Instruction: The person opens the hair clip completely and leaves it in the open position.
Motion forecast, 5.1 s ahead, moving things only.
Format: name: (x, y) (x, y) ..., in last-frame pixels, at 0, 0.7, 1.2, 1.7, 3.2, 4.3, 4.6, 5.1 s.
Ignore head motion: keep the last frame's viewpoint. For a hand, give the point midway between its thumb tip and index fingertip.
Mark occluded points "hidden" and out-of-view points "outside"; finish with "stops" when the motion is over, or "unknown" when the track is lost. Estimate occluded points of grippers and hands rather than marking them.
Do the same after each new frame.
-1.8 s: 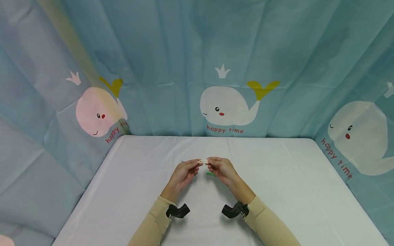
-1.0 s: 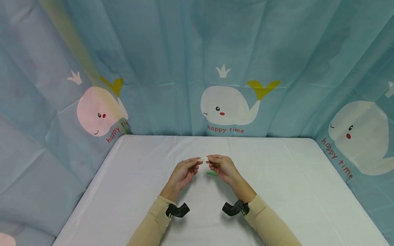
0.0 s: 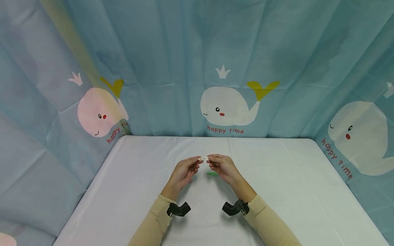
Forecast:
white hair clip: (204, 159) (204, 157) (202, 157) (197, 158) (189, 168) stops
left hand: (195, 159) (195, 158) (194, 159) (189, 159) (180, 170) (180, 172) (182, 168) (195, 168)
right hand: (204, 158) (205, 156) (203, 157) (198, 158) (189, 167) (191, 167) (195, 162) (203, 163)

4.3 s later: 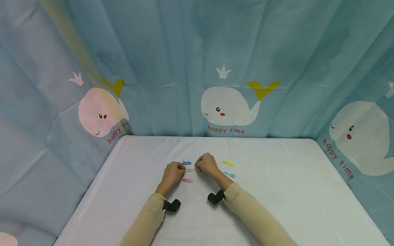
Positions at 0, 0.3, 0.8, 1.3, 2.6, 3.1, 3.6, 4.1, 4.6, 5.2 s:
left hand: (181, 172) (182, 168) (195, 168) (203, 173) (204, 175) (205, 175) (205, 175) (205, 174) (205, 173) (205, 169)
right hand: (191, 167) (196, 162) (203, 163) (211, 166) (212, 175) (213, 176) (213, 174) (212, 174) (211, 172) (212, 169)

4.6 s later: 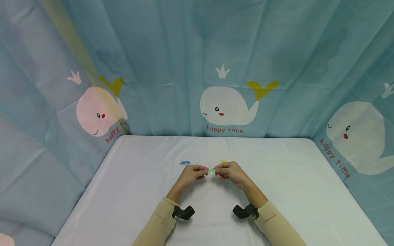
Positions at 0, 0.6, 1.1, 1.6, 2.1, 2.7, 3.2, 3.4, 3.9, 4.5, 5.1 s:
green hair clip: (212, 171) (211, 168) (211, 166) (211, 165) (210, 164) stops
left hand: (205, 172) (204, 169) (205, 167) (204, 165) (204, 165) (203, 164) stops
right hand: (210, 172) (211, 169) (211, 166) (210, 164) (210, 164) (210, 163) stops

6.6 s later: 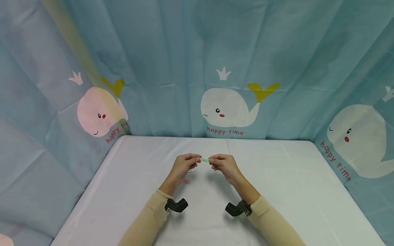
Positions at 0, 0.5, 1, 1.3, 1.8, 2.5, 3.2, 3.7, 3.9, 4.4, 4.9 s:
green hair clip: (205, 160) (202, 164) (201, 171) (201, 174) (201, 177) stops
left hand: (196, 159) (193, 166) (193, 173) (193, 176) (192, 178) (202, 172) (217, 175) (220, 175) (221, 175) (222, 177) (222, 178)
right hand: (205, 160) (202, 165) (201, 172) (201, 175) (201, 178) (213, 169) (229, 171) (230, 176) (230, 177) stops

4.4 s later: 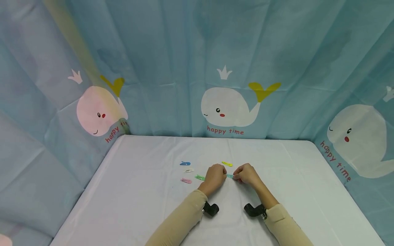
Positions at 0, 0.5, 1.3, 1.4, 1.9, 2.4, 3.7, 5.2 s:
light teal hair clip: (230, 176) (230, 177) (231, 174) (231, 174) (231, 172) (231, 169) (221, 167) (218, 166)
left hand: (222, 177) (222, 178) (224, 176) (224, 175) (224, 173) (225, 171) (214, 167) (211, 166)
right hand: (230, 179) (230, 179) (231, 175) (231, 174) (230, 171) (231, 169) (221, 168) (218, 166)

